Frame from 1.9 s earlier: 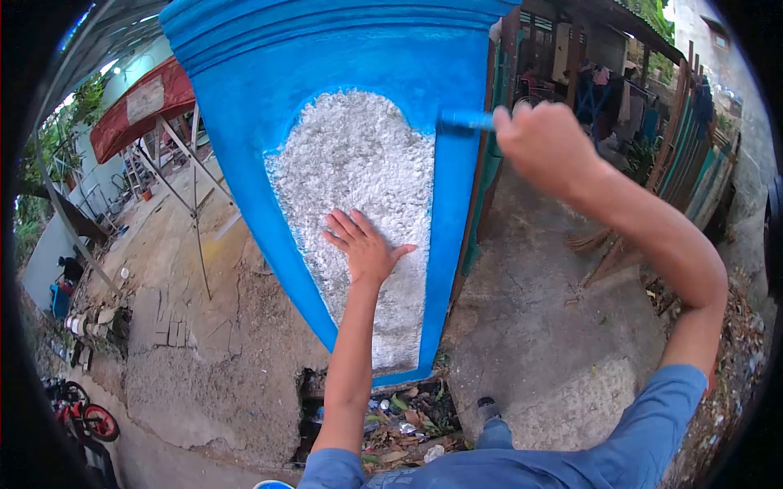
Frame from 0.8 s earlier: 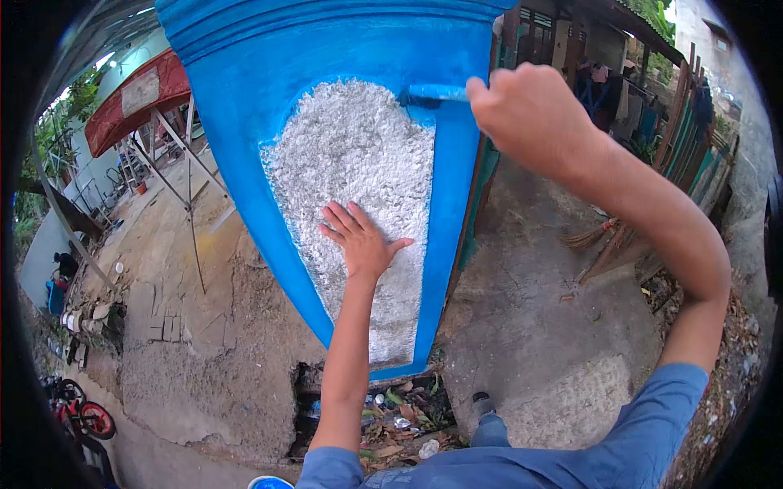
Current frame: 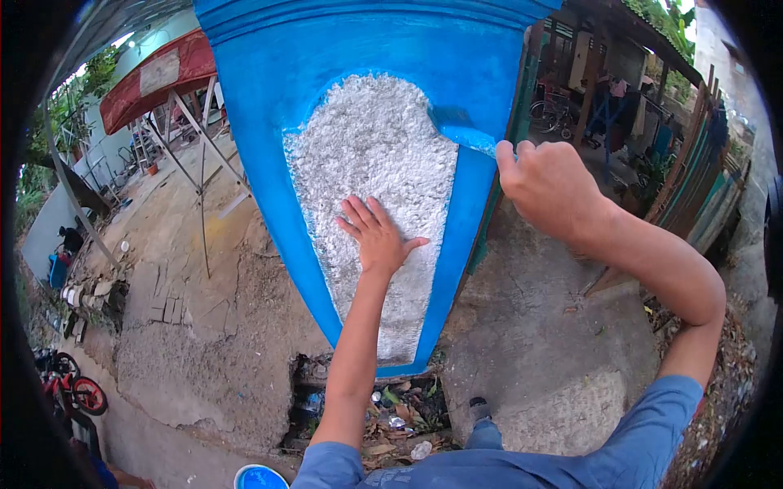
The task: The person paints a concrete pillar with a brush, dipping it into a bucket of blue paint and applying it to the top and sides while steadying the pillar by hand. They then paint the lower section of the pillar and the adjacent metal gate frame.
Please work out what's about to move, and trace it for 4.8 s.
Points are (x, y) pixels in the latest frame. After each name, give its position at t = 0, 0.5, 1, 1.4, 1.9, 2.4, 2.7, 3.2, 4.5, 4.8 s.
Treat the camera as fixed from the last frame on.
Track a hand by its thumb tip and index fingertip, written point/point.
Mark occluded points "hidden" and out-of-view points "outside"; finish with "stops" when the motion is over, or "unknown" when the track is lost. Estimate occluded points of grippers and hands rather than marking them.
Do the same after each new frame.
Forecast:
blue paintbrush: (471, 137) (480, 87) (512, 39) (507, 85) (492, 43) (512, 51) (365, 43) (458, 37) (440, 82) (400, 62)
right hand: (522, 176)/(529, 176) (526, 103)/(529, 110) (555, 84)/(563, 79) (551, 129)/(558, 124) (541, 84)/(544, 73) (556, 96)/(559, 88) (417, 91)/(427, 83) (513, 76)/(518, 70) (503, 114)/(508, 109) (459, 94)/(461, 86)

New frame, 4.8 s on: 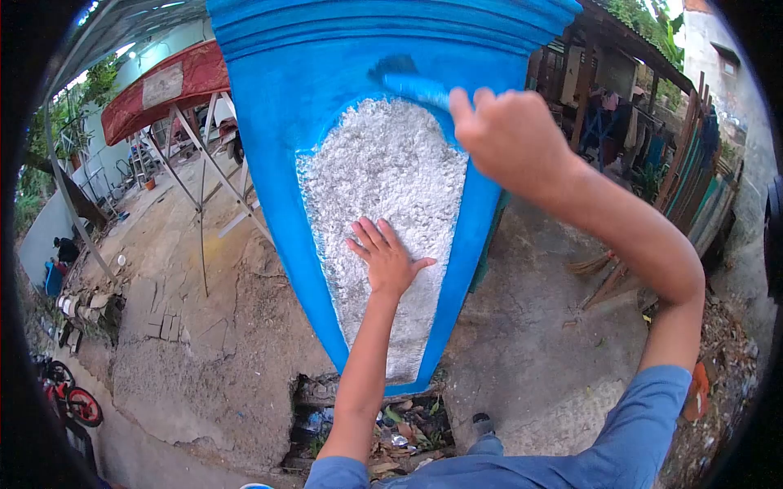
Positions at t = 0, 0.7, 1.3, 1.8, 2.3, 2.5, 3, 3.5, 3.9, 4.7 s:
blue paintbrush: (422, 90) (382, 98) (356, 79) (327, 89) (319, 82) (319, 141) (338, 124) (381, 108) (392, 106) (351, 87)
right hand: (476, 122)/(479, 114) (454, 129)/(462, 128) (411, 108)/(417, 108) (384, 122)/(388, 121) (377, 111)/(374, 101) (378, 166)/(381, 162) (404, 147)/(412, 140) (451, 132)/(458, 131) (457, 129)/(461, 125) (410, 121)/(418, 119)

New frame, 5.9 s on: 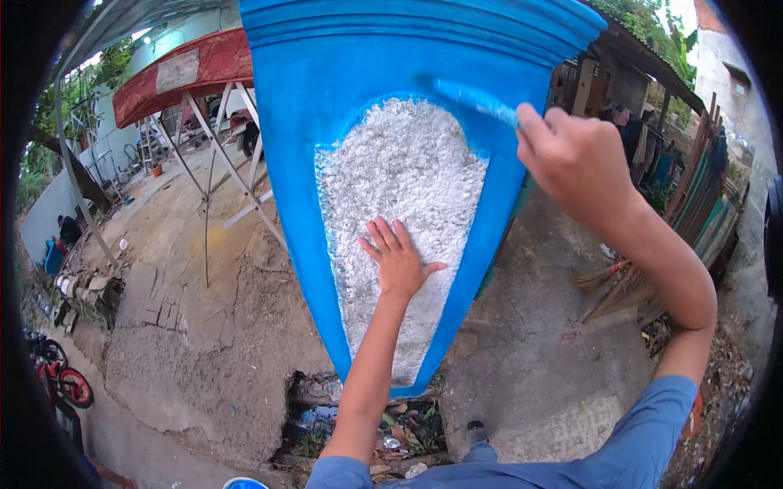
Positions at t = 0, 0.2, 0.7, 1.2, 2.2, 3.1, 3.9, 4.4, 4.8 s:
blue paintbrush: (480, 100) (490, 102) (512, 147) (534, 133) (571, 126) (579, 133) (590, 116) (492, 325) (464, 365)
right hand: (537, 146)/(535, 128) (539, 146)/(536, 126) (559, 189)/(556, 176) (573, 177)/(573, 155) (601, 169)/(603, 150) (607, 178)/(609, 158) (617, 166)/(618, 144) (504, 343)/(506, 327) (476, 376)/(475, 386)

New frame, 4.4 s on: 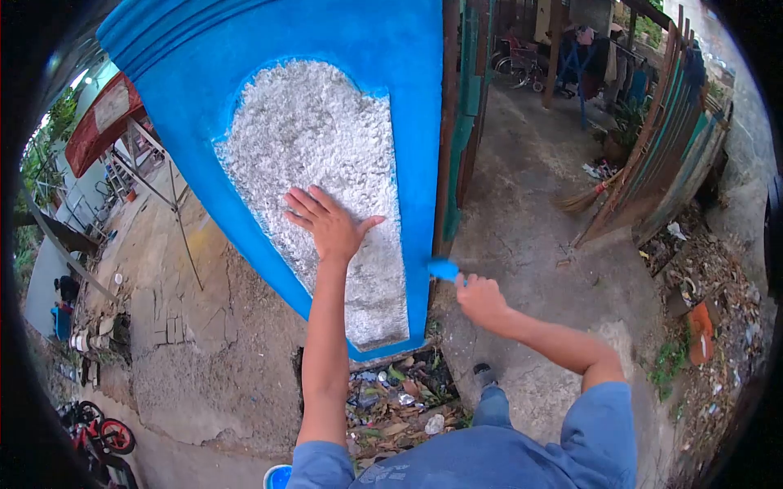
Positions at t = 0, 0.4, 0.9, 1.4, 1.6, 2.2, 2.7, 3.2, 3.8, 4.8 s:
blue paintbrush: (449, 273) (438, 315) (431, 270) (421, 218) (421, 276) (423, 265) (420, 256) (414, 389) (313, 448) (289, 485)
left hand: (382, 219)/(308, 190) (383, 219)/(310, 188) (382, 219)/(310, 188) (382, 219)/(311, 187) (382, 219)/(311, 188) (381, 219)/(310, 189) (352, 274)/(300, 246) (360, 415)/(351, 416) (320, 487)/(324, 486) (316, 487)/(320, 487)
right hand: (466, 290)/(466, 273) (452, 326)/(454, 337) (435, 276)/(429, 287) (430, 247)/(423, 262) (423, 296)/(421, 309) (428, 279)/(426, 296) (422, 279)/(419, 295) (421, 392)/(426, 401) (322, 445)/(332, 445) (290, 483)/(291, 478)

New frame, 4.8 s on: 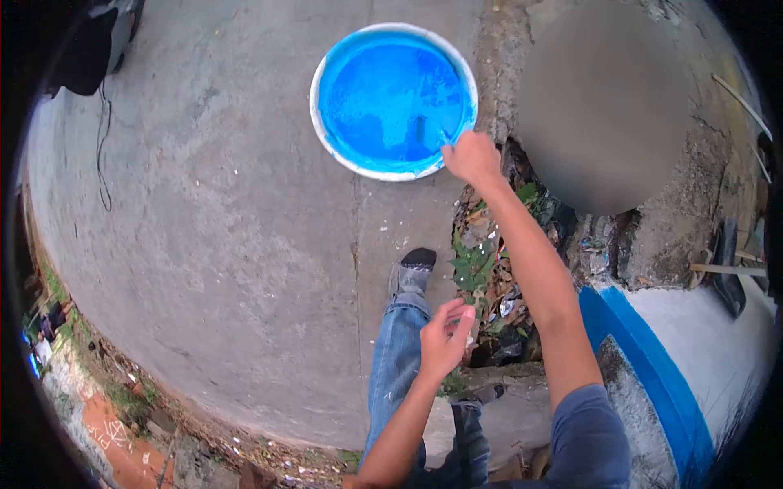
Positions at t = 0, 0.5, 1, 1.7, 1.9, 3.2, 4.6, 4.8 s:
blue paintbrush: (438, 137) (469, 153) outside hidden hidden hidden hidden hidden
left hand: (471, 313)/(462, 301) (474, 334)/(467, 322) (571, 408)/(564, 394) unknown
right hand: (449, 150)/(462, 151) (476, 171)/(476, 185) outside unknown

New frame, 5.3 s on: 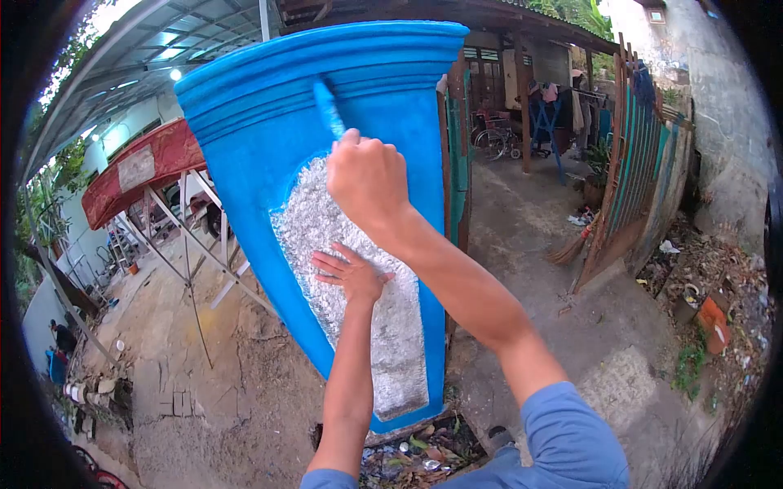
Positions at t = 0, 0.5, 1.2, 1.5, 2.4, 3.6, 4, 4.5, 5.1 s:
blue paintbrush: (329, 110) (411, 60) (323, 52) (439, 43) (317, 66) (334, 85) (474, 96) (297, 140) (447, 95)
right hand: (343, 155)/(351, 157) (437, 72)/(453, 78) (351, 72)/(372, 78) (462, 63)/(477, 69) (352, 96)/(370, 99) (357, 112)/(377, 115) (483, 121)/(492, 131) (321, 173)/(333, 175) (462, 121)/(471, 129)

